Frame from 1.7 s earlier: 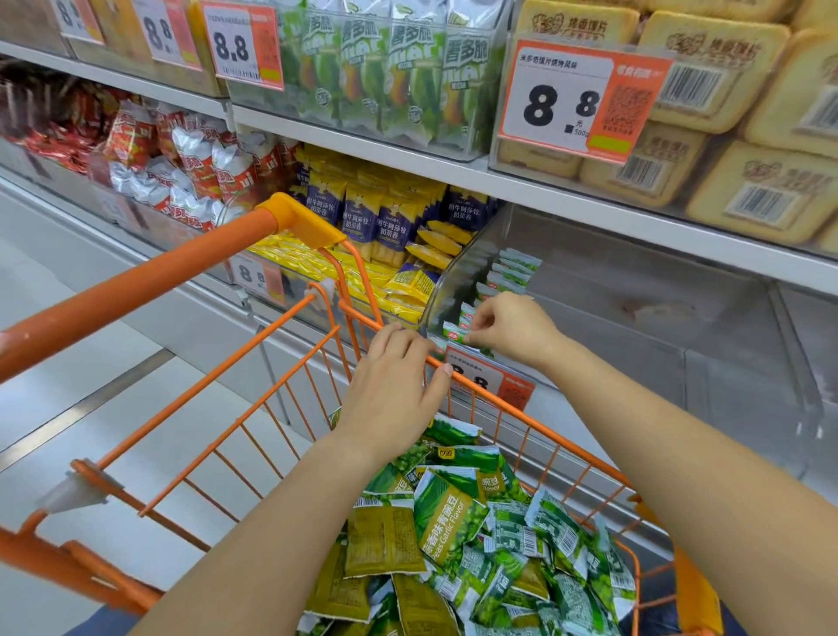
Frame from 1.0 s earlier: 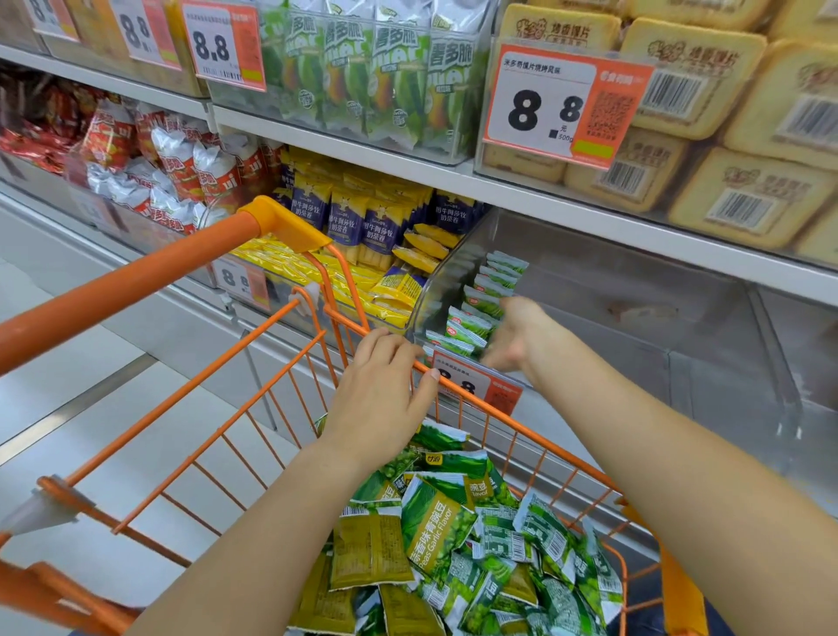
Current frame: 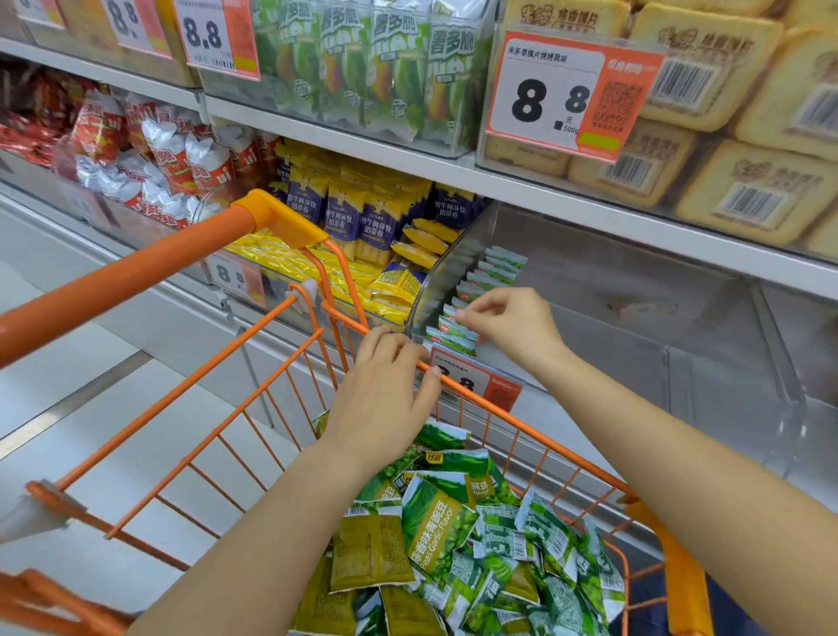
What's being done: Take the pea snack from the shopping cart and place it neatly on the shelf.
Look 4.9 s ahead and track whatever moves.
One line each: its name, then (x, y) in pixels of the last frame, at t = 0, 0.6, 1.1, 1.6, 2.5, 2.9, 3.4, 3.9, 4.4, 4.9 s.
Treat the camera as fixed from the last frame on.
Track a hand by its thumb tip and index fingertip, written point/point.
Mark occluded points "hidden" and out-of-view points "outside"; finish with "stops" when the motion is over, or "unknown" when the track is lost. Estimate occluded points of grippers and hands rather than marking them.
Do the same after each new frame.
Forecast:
green pea snack packet: (436, 527) (436, 527) (444, 542) (717, 489) outside outside stops
left hand: (432, 358)/(426, 344) (428, 340)/(425, 367) (443, 522)/(417, 510) (755, 534)/(727, 495) outside outside outside/(836, 549) outside outside/(585, 634) outside
right hand: (453, 313)/(459, 319) (492, 370)/(483, 374) (444, 540)/(464, 505) (754, 518)/(735, 505) outside outside outside outside/(569, 594) outside/(564, 612) outside

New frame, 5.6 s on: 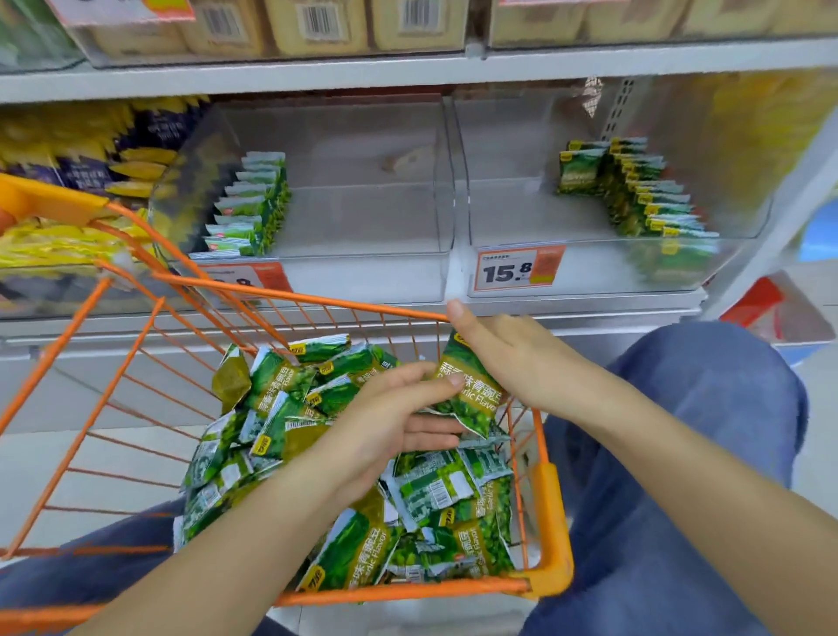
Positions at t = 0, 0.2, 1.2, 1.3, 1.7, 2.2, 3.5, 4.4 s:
green pea snack packet: (471, 383) (497, 365) (564, 189) (567, 189) (584, 178) (584, 169) stops
green pea snack packet: hidden hidden hidden hidden hidden (392, 377) (539, 176) (596, 177)
left hand: (469, 384)/(467, 371) (505, 356)/(508, 344) (579, 184)/(572, 178) (580, 183)/(568, 175) (583, 163)/(581, 157) (412, 302)/(410, 292) (547, 189)/(540, 174) (602, 183)/(562, 183)
right hand: (447, 297)/(477, 368) (496, 257)/(480, 335) (618, 200)/(631, 183) (616, 199)/(631, 183) (602, 183)/(604, 176) (476, 341)/(464, 338) (560, 161)/(553, 167) (583, 195)/(587, 184)

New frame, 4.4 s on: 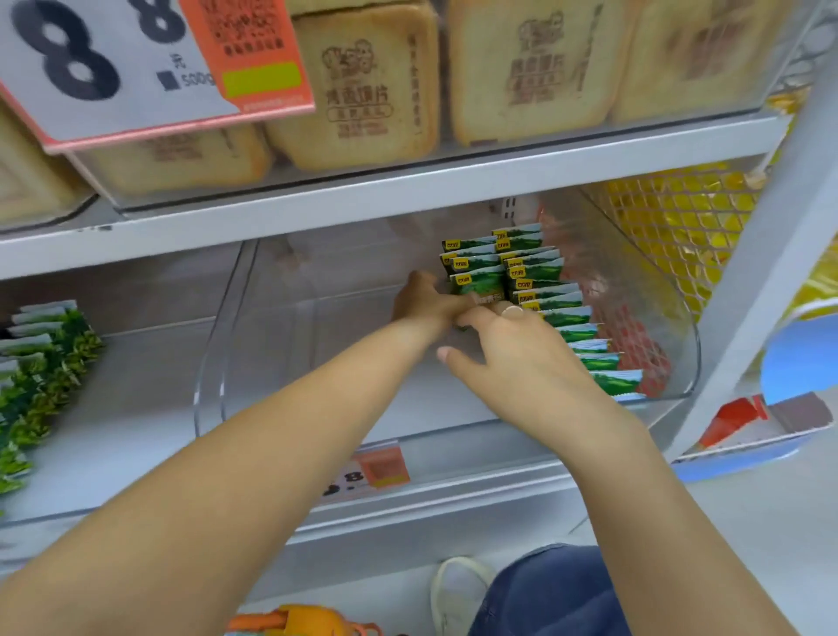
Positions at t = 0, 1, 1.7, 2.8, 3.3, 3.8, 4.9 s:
green pea snack packet: hidden outside (373, 342) (484, 308) (484, 308) hidden hidden
green pea snack packet: outside outside outside outside outside hidden (473, 312)
left hand: (486, 294)/(445, 290) outside (368, 354)/(368, 333) (418, 306)/(409, 286) outside outside (248, 405)/(207, 345)
right hand: (436, 341)/(451, 313) outside (402, 416)/(464, 434) (352, 461)/(388, 406) outside outside (460, 321)/(469, 278)

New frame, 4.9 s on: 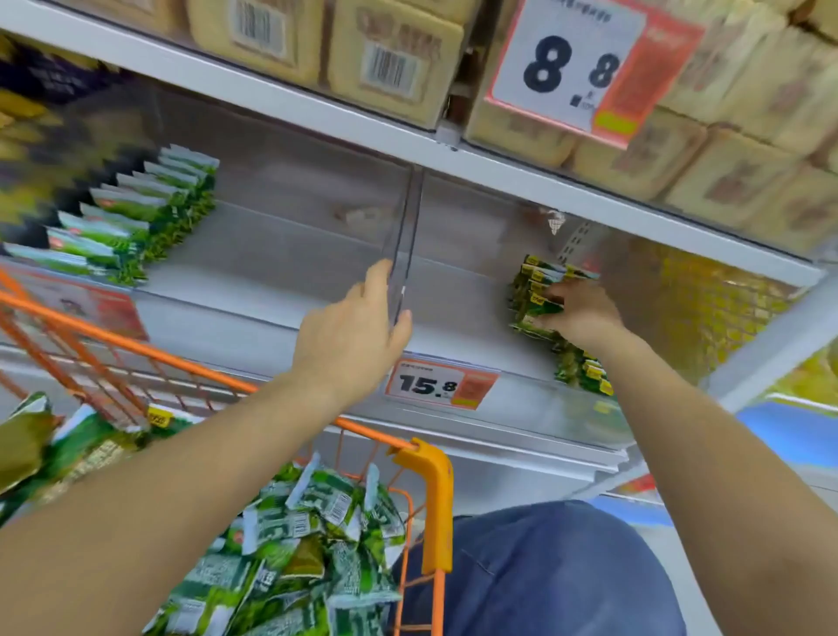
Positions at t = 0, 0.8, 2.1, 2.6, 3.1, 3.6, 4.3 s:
green pea snack packet: outside outside (541, 333) (542, 336) hidden hidden hidden
green pea snack packet: hidden hidden hidden hidden hidden outside (545, 354)
left hand: (404, 303)/(385, 248) (211, 536)/(209, 545) (374, 314)/(348, 326) (374, 305)/(353, 327) (67, 571)/(56, 562) (25, 614)/(28, 592) (384, 327)/(359, 282)
right hand: (529, 317)/(542, 290) (204, 595)/(183, 555) (563, 321)/(560, 317) (564, 323)/(562, 296) (133, 609)/(153, 583) (93, 591)/(104, 541) (512, 358)/(520, 346)

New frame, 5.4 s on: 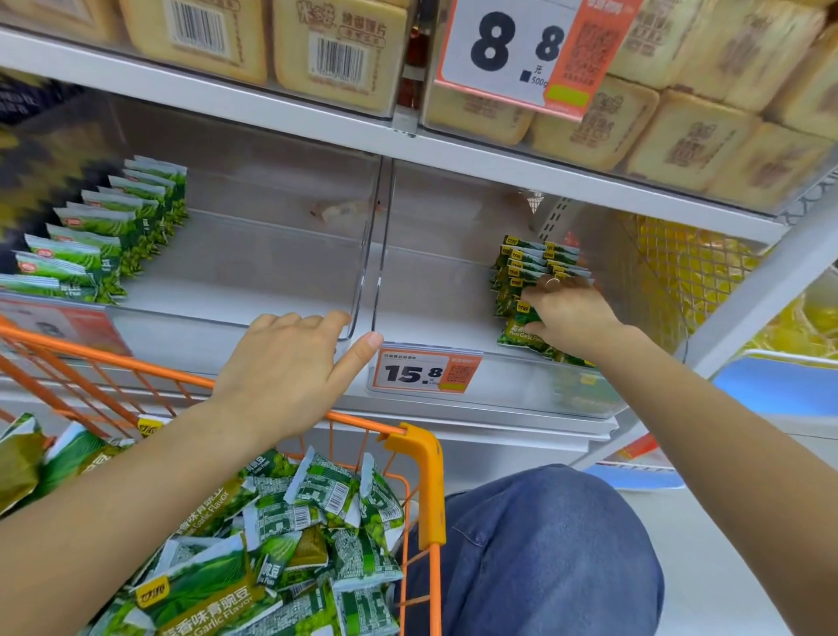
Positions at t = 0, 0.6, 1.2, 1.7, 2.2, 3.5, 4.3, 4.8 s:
green pea snack packet: (530, 327) (520, 331) (501, 340) (501, 340) hidden hidden hidden hidden
green pea snack packet: (199, 590) (199, 590) (192, 621) (273, 480) (544, 314) (523, 330) (516, 336) (516, 336)
green pea snack packet: (160, 512) (160, 512) (160, 512) hidden hidden hidden (131, 525) (137, 436)
left hand: (373, 335)/(350, 317) (373, 325)/(349, 319) (162, 544)/(170, 533) (277, 498)/(234, 517) (405, 328)/(383, 267) (394, 324)/(388, 256) (59, 534)/outside (120, 391)/(115, 410)
right hand: (525, 322)/(530, 296) (500, 309)/(508, 266) (164, 614)/(153, 553) (269, 464)/(280, 441) (535, 322)/(552, 296) (539, 333)/(507, 287) (140, 508)/(99, 449) (95, 516)/(103, 447)

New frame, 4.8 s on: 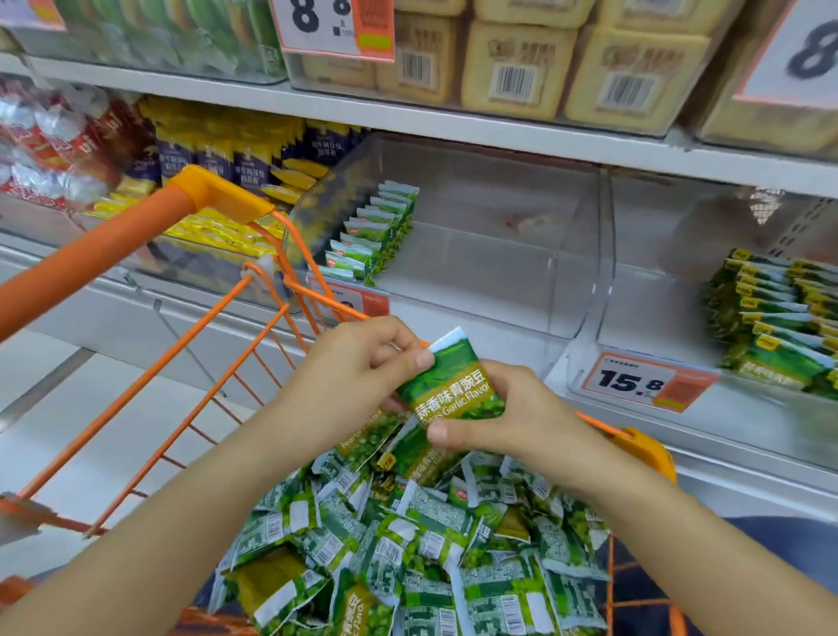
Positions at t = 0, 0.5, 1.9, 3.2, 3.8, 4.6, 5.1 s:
green pea snack packet: (449, 384) (570, 340) (781, 359) (786, 371) (786, 371) hidden hidden
green pea snack packet: hidden hidden hidden (419, 460) (642, 393) (788, 374) (768, 378)
left hand: (429, 352)/(422, 365) (533, 298)/(519, 318) (619, 323)/(626, 246) (425, 437)/(411, 429) (598, 271)/(588, 317) (613, 306)/(567, 334) (611, 302)/(570, 340)
right hand: (424, 434)/(421, 389) (559, 402)/(542, 384) (795, 344)/(783, 340) (492, 490)/(481, 486) (603, 424)/(624, 400) (792, 391)/(810, 371) (790, 383)/(788, 372)

